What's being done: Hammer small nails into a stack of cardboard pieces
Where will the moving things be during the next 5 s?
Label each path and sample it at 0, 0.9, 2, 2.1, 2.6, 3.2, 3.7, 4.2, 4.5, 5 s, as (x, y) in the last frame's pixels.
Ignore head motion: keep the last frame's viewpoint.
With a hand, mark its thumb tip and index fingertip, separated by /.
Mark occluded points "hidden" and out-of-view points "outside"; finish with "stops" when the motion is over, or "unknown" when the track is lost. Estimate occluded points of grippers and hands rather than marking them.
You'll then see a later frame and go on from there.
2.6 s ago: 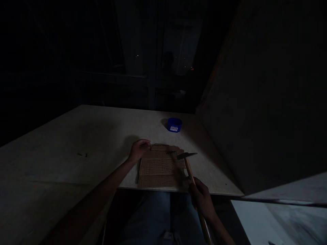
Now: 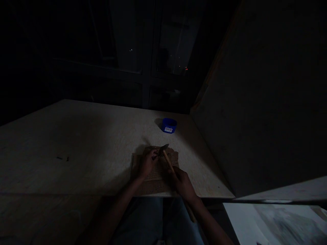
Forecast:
wooden-handled hammer: (173, 170) (177, 175) (179, 180) (180, 180) (184, 182) (187, 183) (182, 179) stops
small nail: (68, 159) (68, 159) (66, 158) (79, 151) (153, 154) (160, 155) stops
left hand: (157, 157)/(158, 151) (154, 157)/(158, 149) (65, 159)/(69, 160) (78, 153)/(82, 152) (153, 152)/(156, 152) (158, 155)/(161, 156) (157, 156)/(162, 152) (157, 155)/(160, 153) stops
right hand: (169, 170)/(166, 171) (174, 170)/(174, 179) (176, 180)/(176, 187) (176, 179)/(177, 186) (180, 176)/(179, 184) (184, 178)/(182, 185) (178, 176)/(175, 181) (177, 176)/(173, 180) stops

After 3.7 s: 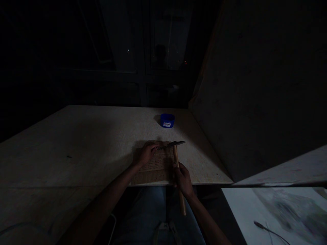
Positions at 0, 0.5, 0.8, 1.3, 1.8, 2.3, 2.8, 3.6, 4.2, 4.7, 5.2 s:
wooden-handled hammer: (178, 167) (177, 169) (177, 169) (176, 168) (172, 158) (170, 159) (167, 161) (170, 163) (177, 165) (174, 163) (174, 168)
small nail: (158, 147) (157, 148) (157, 148) (156, 148) (153, 147) (152, 148) (152, 149) (152, 147) hidden hidden hidden
small nail: (69, 157) (69, 157) (69, 157) (69, 157) (69, 157) (69, 157) (69, 157) (69, 157) (68, 157) (67, 158) (105, 137)
left hand: (157, 149)/(160, 146) (156, 149)/(159, 146) (156, 149)/(159, 147) (156, 150)/(158, 148) (155, 151)/(157, 146) (155, 151)/(157, 146) (155, 152)/(156, 144) (154, 151)/(156, 142) (71, 162)/(71, 154) (69, 157)/(68, 159) (106, 137)/(106, 136)
right hand: (174, 164)/(173, 169) (174, 164)/(171, 169) (174, 165)/(170, 169) (172, 164)/(170, 168) (167, 157)/(165, 160) (165, 158)/(162, 160) (164, 161)/(162, 163) (166, 159)/(165, 165) (174, 166)/(174, 170) (172, 165)/(173, 167) (170, 163)/(169, 168)

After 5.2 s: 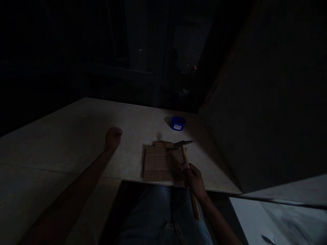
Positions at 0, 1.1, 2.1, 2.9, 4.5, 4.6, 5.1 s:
wooden-handled hammer: (188, 170) (188, 176) (187, 174) (180, 160) (207, 170) (211, 168) (210, 169)
stack of cardboard pieces: (165, 163) (165, 163) (165, 163) (165, 163) (174, 157) (178, 157) (198, 154)
small nail: (122, 132) (168, 148) (168, 149) (165, 148) hidden hidden hidden
left hand: (121, 131)/(121, 131) (166, 148)/(168, 147) (165, 150)/(168, 149) (164, 151)/(165, 145) (166, 155)/(162, 145) (169, 155)/(165, 144) (192, 150)/(188, 142)
right hand: (184, 164)/(182, 169) (186, 170)/(181, 173) (183, 169)/(180, 172) (177, 158)/(174, 161) (204, 167)/(201, 162) (209, 170)/(205, 162) (213, 178)/(209, 167)

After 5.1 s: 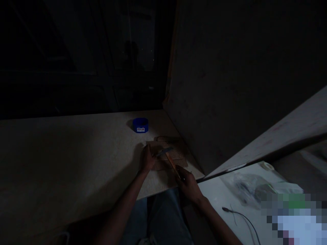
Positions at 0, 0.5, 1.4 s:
wooden-handled hammer: (174, 168) (141, 161) (144, 154)
left hand: (158, 152)/(153, 144) (109, 165)/(108, 163) (100, 173)/(103, 168)
right hand: (176, 177)/(173, 166) (141, 168)/(139, 163) (141, 156)/(142, 153)

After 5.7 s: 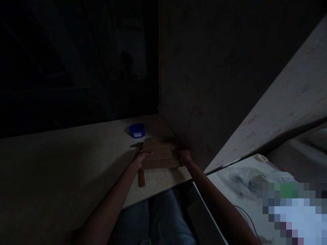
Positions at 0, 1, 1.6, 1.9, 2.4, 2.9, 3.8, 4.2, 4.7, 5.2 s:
stack of cardboard pieces: (161, 153) outside outside outside outside outside outside outside outside outside
left hand: (155, 153)/(152, 150) outside outside outside outside outside outside outside stops

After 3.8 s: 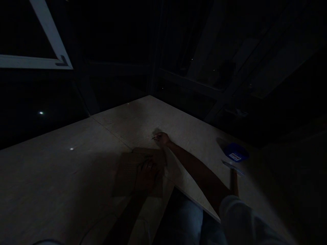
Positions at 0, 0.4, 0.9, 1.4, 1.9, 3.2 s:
bunch of small nails: (154, 138) (154, 141) (154, 141) (150, 139) (148, 142) (146, 139)
right hand: (153, 135)/(154, 137) (143, 157)/(146, 156) (148, 158)/(144, 159) (149, 137)/(151, 137) (146, 139)/(147, 142) (155, 139)/(151, 142)

